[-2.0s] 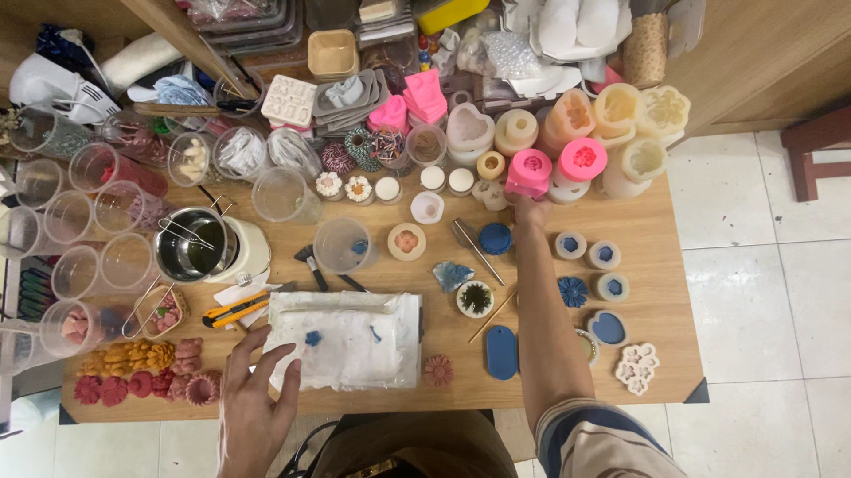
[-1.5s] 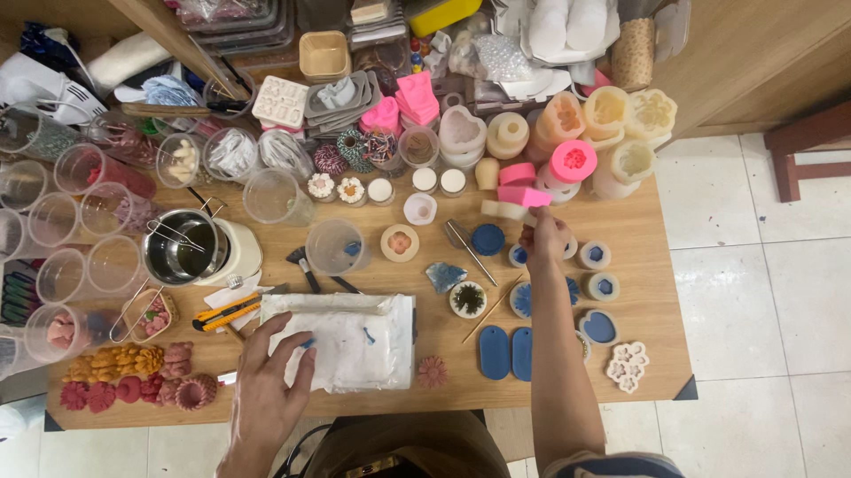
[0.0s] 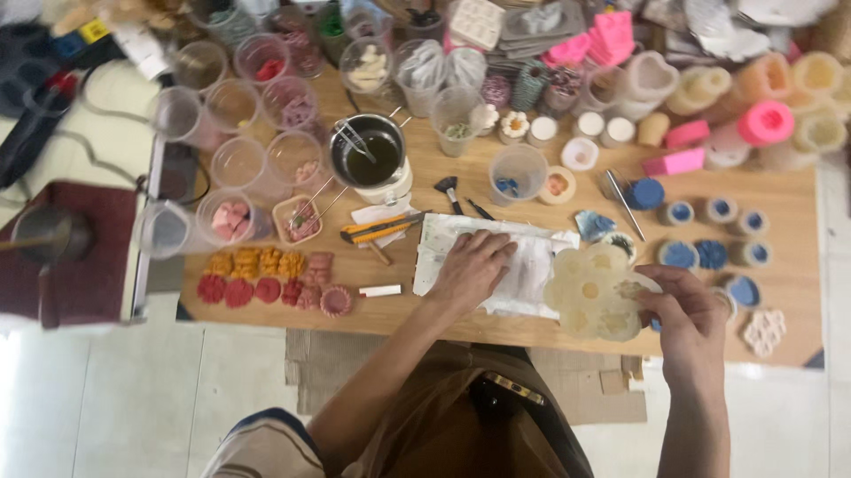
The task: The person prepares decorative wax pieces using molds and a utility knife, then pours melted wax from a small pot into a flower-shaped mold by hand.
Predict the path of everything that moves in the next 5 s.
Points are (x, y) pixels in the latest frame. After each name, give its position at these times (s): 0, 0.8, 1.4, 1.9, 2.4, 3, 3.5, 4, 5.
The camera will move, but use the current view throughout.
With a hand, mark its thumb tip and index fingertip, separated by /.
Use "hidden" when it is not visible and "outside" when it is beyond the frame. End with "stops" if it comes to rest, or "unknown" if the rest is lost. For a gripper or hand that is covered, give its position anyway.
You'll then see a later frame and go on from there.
translucent flower-shaped silicone mold: (598, 292) (486, 257) (495, 259) stops
small steel melting pot: (367, 150) (367, 150) (367, 150) (367, 150) (367, 150) (371, 147) (385, 158) (449, 215) (471, 234)
wire-handled metal spoon: (355, 141) (355, 141) (355, 141) (355, 141) (355, 141) (358, 139) (370, 149) (441, 203) (463, 214)
small blue wax flower: hidden (422, 232) (591, 291) (594, 288) (597, 286) (597, 286) hidden hidden hidden
left hand: (504, 268)/(507, 246) (432, 244)/(431, 226) (598, 301)/(603, 285) (400, 217)/(389, 208) (350, 202)/(323, 167) (364, 198)/(350, 192) (368, 215)/(350, 213) (405, 280)/(390, 267) (420, 294)/(406, 276)
right hand: (648, 300)/(640, 276) (521, 268)/(521, 242) (594, 300)/(587, 282) (590, 292)/(592, 281) (632, 285)/(637, 285) (622, 277)/(625, 277) (574, 228)/(576, 219) (433, 186)/(433, 156) (453, 194)/(445, 179)

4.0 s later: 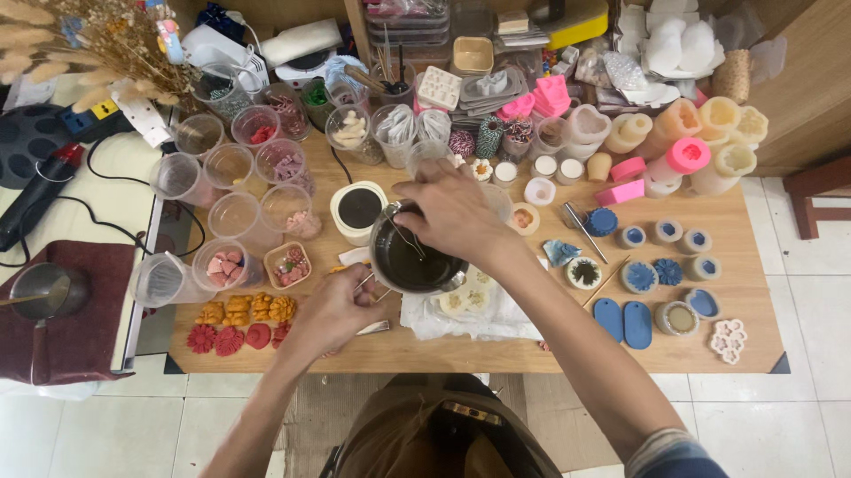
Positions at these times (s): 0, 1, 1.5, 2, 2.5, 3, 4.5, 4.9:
small steel melting pot: (418, 248) (437, 263) (432, 245) (438, 250) (429, 237) (441, 232) (448, 235) (450, 235)
wire-handled metal spoon: (410, 238) (430, 248) (446, 234) (462, 241) (456, 228) (464, 230) (469, 236) (471, 237)
left hand: (382, 309)/(367, 299) (396, 319)/(383, 304) (401, 301)/(384, 291) (406, 304)/(389, 296) (400, 292)/(384, 279) (410, 281)/(396, 272) stops
right hand: (400, 219)/(398, 195) (419, 227)/(411, 216) (459, 232)/(470, 231) (497, 205)/(499, 219) (496, 211)/(495, 221) (495, 226)/(490, 229) (503, 234)/(496, 236) (505, 235)/(498, 237)

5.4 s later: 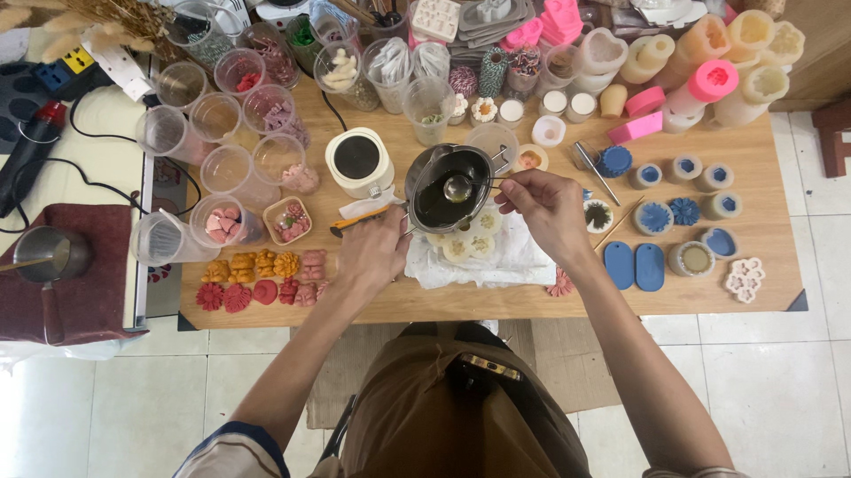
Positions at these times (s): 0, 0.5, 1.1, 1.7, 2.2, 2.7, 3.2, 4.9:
small steel melting pot: (448, 187) (448, 188) (450, 187) (448, 182) (446, 158) (449, 159) (452, 162) (455, 164)
wire-handled metal spoon: (472, 187) (472, 188) (473, 187) (473, 184) (473, 169) (479, 171) stops
left hand: (408, 237)/(397, 225) (407, 238)/(396, 226) (409, 236)/(398, 225) (412, 235)/(398, 224) (412, 213)/(398, 201) stops
right hand: (508, 184)/(501, 187) (507, 185)/(501, 187) (508, 184)/(501, 188) (509, 182)/(502, 185) (512, 167)/(504, 171) stops

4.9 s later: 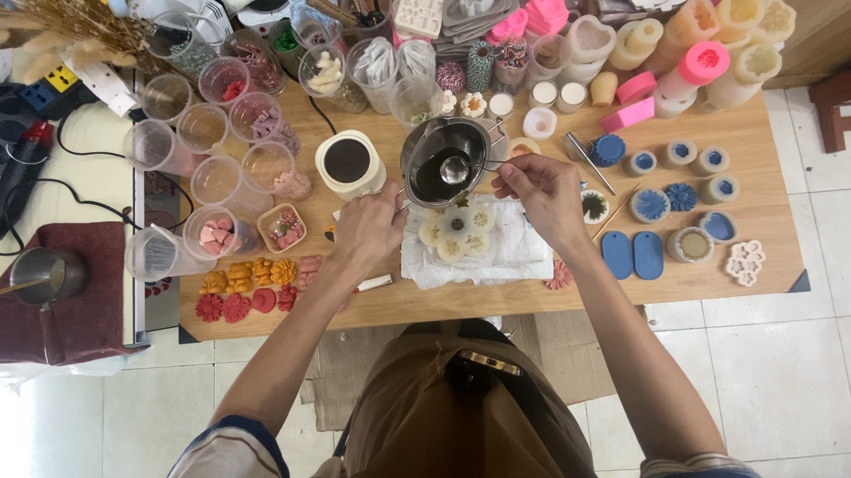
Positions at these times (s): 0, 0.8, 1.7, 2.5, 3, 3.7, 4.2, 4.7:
small steel melting pot: (444, 162) (444, 163) (444, 163) (441, 160) (411, 162) (414, 167) stops
wire-handled metal spoon: (469, 167) (469, 167) (470, 168) (469, 169) (449, 166) (440, 169) stops
left hand: (404, 212)/(394, 203) (405, 213)/(394, 202) (406, 214)/(394, 205) (408, 215)/(394, 205) (387, 221)/(368, 214) stops
right hand: (506, 167)/(498, 171) (505, 166)/(499, 171) (505, 167)/(499, 170) (506, 167)/(498, 170) (492, 165)/(484, 169) (480, 168)/(473, 172) stops

